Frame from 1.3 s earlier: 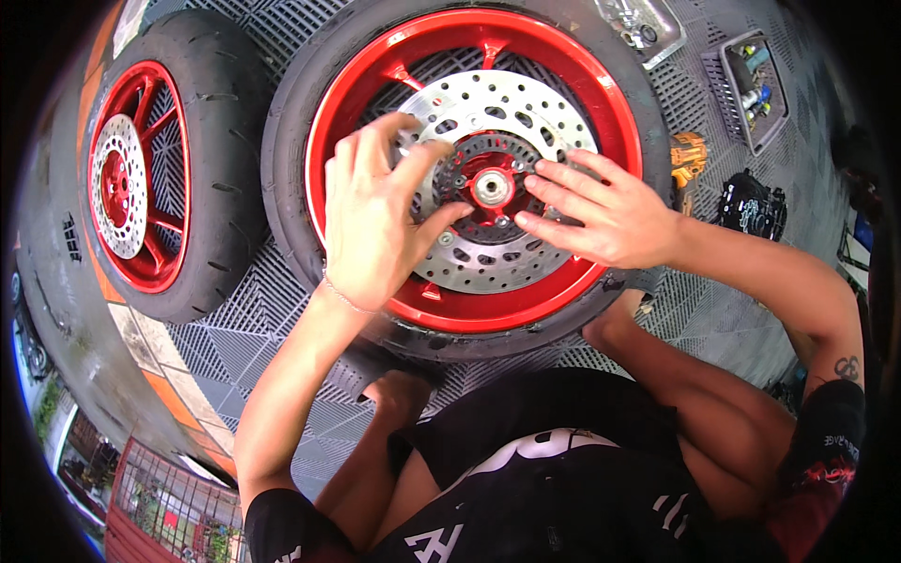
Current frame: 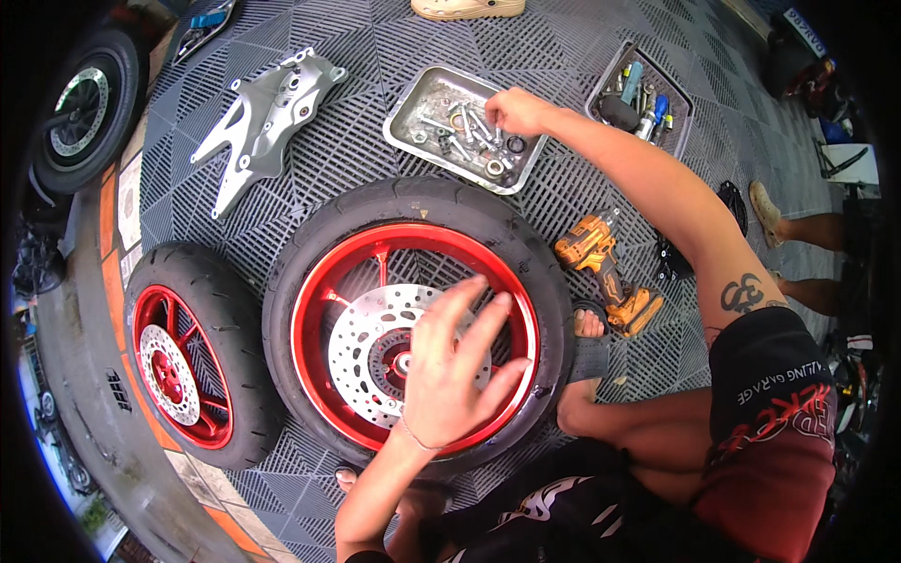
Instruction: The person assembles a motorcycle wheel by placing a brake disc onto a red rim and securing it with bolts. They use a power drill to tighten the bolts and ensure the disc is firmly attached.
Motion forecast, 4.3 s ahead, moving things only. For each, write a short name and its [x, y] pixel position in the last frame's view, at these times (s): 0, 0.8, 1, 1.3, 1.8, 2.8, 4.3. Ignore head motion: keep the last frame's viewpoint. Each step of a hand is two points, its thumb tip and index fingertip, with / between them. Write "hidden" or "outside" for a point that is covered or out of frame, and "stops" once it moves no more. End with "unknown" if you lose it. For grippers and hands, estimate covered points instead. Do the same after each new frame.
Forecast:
small silver bolts: hidden hidden hidden hidden [489, 141] hidden [575, 282]
left hand: [518, 364]/[500, 298] [521, 369]/[521, 318] [522, 370]/[521, 318] [523, 367]/[522, 318] [521, 363]/[525, 318] [371, 145]/[410, 130] [569, 238]/[599, 262]
right hand: [505, 124]/[492, 121] [513, 156]/[502, 146] [512, 135]/[506, 121] [511, 155]/[497, 145] [504, 148]/[494, 141] [403, 161]/[390, 148] [626, 191]/[642, 171]

